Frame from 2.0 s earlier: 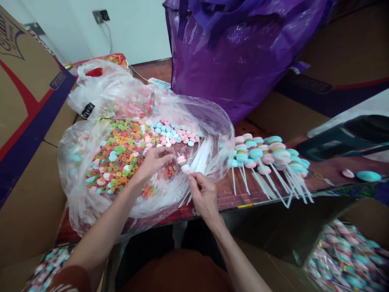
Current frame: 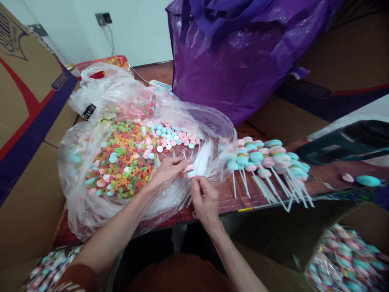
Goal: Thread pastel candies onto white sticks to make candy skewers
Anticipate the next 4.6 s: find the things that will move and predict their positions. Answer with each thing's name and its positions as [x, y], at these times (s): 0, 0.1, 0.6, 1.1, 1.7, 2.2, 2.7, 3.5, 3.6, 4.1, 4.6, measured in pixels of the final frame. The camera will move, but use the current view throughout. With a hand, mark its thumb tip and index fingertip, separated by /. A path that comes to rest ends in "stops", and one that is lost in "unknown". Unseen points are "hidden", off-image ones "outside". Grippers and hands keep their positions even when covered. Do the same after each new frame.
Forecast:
white stick with pastel candies: [191, 174] [189, 172] [186, 172] [185, 172] [186, 172] [183, 173] [183, 173] [186, 173] [186, 172] [195, 181] hidden
pale pink and white candy: hidden hidden hidden [173, 142] [174, 145] [172, 151] [174, 153] [183, 163] [182, 162] [188, 164] hidden
left hand: [194, 160]/[190, 167] [187, 152]/[184, 165] [167, 150]/[171, 149] [172, 142]/[175, 146] [174, 148]/[177, 142] [176, 155]/[174, 149] [176, 156]/[175, 152] [179, 168]/[185, 160] [180, 166]/[184, 158] [186, 170]/[184, 156] [176, 162]/[176, 154]
right hand: [193, 180]/[189, 185] [193, 179]/[189, 184] [191, 179]/[187, 184] [190, 178]/[185, 183] [190, 179]/[186, 184] [187, 180]/[184, 185] [187, 180]/[184, 185] [190, 179]/[186, 186] [190, 178]/[186, 185] [203, 193]/[193, 190] [262, 160]/[255, 160]

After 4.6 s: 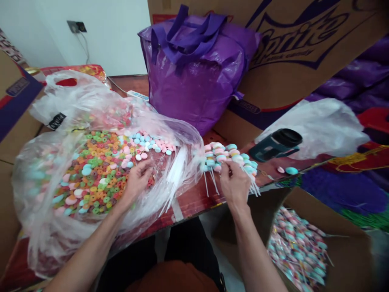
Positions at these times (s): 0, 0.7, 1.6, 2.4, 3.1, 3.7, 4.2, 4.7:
blue and white candy: hidden hidden [162, 155] [163, 158] [164, 160] [165, 166] [162, 166] [161, 166]
left hand: [154, 169]/[155, 162] [168, 153]/[170, 154] [159, 156]/[160, 154] [161, 159]/[165, 155] [161, 160]/[166, 159] [161, 166]/[169, 163] [144, 159]/[148, 161] [148, 165]/[152, 167]
right hand: [223, 162]/[220, 162] [175, 172]/[176, 171] unknown

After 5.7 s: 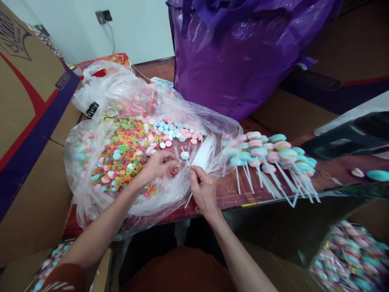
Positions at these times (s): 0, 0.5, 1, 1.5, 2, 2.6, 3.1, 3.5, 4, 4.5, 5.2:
white stick: [188, 165] [179, 169] [177, 170] [189, 169] [188, 168] [187, 168] [187, 169] [185, 168] [184, 168] [186, 169] [191, 167]
blue and white candy: [185, 155] [173, 161] [171, 162] [187, 166] [185, 165] [185, 164] [184, 165] [182, 165] [182, 165] [183, 165] [188, 163]
red gummy ring: [173, 163] [168, 154] [168, 159] [185, 162] [184, 161] [183, 160] [182, 161] [180, 161] [180, 161] [182, 162] [187, 159]
pink and white candy: hidden hidden hidden hidden hidden [170, 144] [170, 145] [172, 147] [174, 148] [177, 152] [185, 154]
left hand: [176, 162]/[178, 163] [169, 153]/[169, 149] [171, 157]/[169, 157] [176, 152]/[177, 156] [165, 143]/[167, 143] [169, 143]/[172, 142] [168, 145]/[172, 144] [171, 147]/[173, 147] [172, 148]/[176, 148] [174, 153]/[180, 150] [165, 146]/[171, 143]
right hand: [192, 172]/[186, 169] [184, 176]/[177, 171] [183, 176]/[176, 176] [191, 172]/[187, 176] [190, 173]/[183, 169] [189, 172]/[182, 169] [189, 172]/[182, 170] [188, 172]/[182, 171] [187, 173]/[181, 172] [188, 172]/[182, 174] [192, 170]/[187, 173]

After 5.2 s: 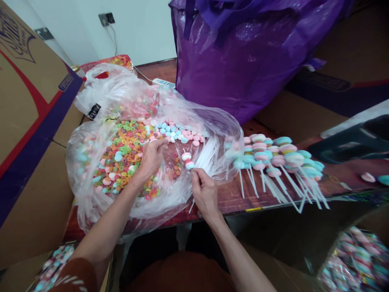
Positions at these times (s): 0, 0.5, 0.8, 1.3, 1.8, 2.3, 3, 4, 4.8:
white stick: [192, 170] [191, 170] [191, 170] [191, 170] [189, 170] [186, 173] stops
blue and white candy: [190, 165] [189, 166] [189, 166] [188, 166] [186, 166] [183, 169] stops
red gummy ring: [188, 161] [188, 162] [188, 162] [186, 163] [185, 162] [180, 164] [180, 163] [178, 165] [181, 167]
pink and white candy: [187, 157] [186, 157] [186, 157] [185, 157] [182, 157] [177, 159] [178, 158] [175, 160] [179, 162]
orange gummy ring: hidden hidden hidden hidden [169, 146] [173, 151] [169, 149] [172, 154] [177, 158]
left hand: [165, 148]/[172, 145] [177, 156]/[179, 161] [170, 151]/[173, 156] [165, 144]/[168, 145] [171, 149]/[170, 149] [175, 153]/[173, 151] [171, 148]/[171, 146] [175, 150]/[175, 150] [176, 160]/[182, 155]
right hand: [193, 173]/[188, 176] [194, 174]/[188, 176] [193, 174]/[188, 176] [192, 174]/[187, 176] [190, 174]/[185, 176] [187, 176]/[182, 177] [187, 176]/[181, 177] [186, 176]/[180, 177] [187, 177]/[183, 182]

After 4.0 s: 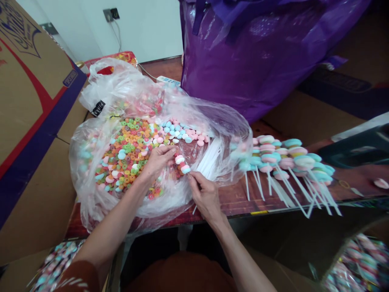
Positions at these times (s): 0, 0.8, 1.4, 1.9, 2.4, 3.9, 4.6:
white stick: [188, 174] [190, 175] [189, 176] [193, 173] [196, 171] [191, 172] [192, 173]
blue and white candy: [185, 170] [188, 171] [187, 172] [190, 169] [194, 167] [188, 168] [189, 168]
red gummy ring: [182, 165] [185, 167] [185, 168] [189, 166] [193, 163] [187, 164] [187, 164]
pink and white candy: [179, 160] [183, 162] [183, 164] [188, 164] [191, 159] [185, 160] [185, 159]
orange gummy ring: [176, 153] [182, 158] [182, 160] [186, 160] [190, 155] [183, 156] [183, 155]
left hand: [180, 150]/[180, 150] [181, 159]/[187, 155] [181, 164]/[187, 160] [183, 163]/[190, 158] [175, 149]/[176, 151] [184, 150]/[183, 147] [182, 150]/[181, 145]
right hand: [191, 177]/[184, 178] [192, 177]/[187, 183] [191, 178]/[189, 186] [194, 174]/[191, 182] [197, 174]/[194, 180] [193, 175]/[188, 179] [193, 176]/[188, 179]

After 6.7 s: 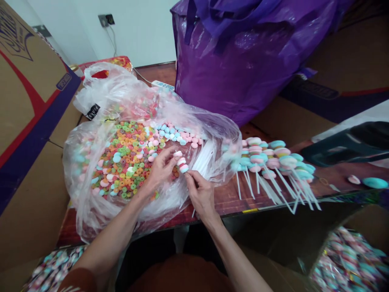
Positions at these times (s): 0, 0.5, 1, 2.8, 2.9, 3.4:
white stick: [187, 172] [200, 175] hidden hidden hidden hidden
blue and white candy: [184, 168] [197, 170] hidden hidden hidden hidden
red gummy ring: [182, 165] [194, 167] hidden hidden hidden hidden
pink and white candy: [181, 161] [192, 163] hidden hidden hidden hidden
pink and white candy: [178, 154] [187, 156] hidden hidden hidden hidden
left hand: [180, 157]/[180, 148] [176, 152]/[173, 145] [166, 152]/[169, 147] [179, 139]/[182, 138] stops
right hand: [188, 175]/[183, 177] [209, 181]/[198, 179] [287, 161]/[281, 161] unknown

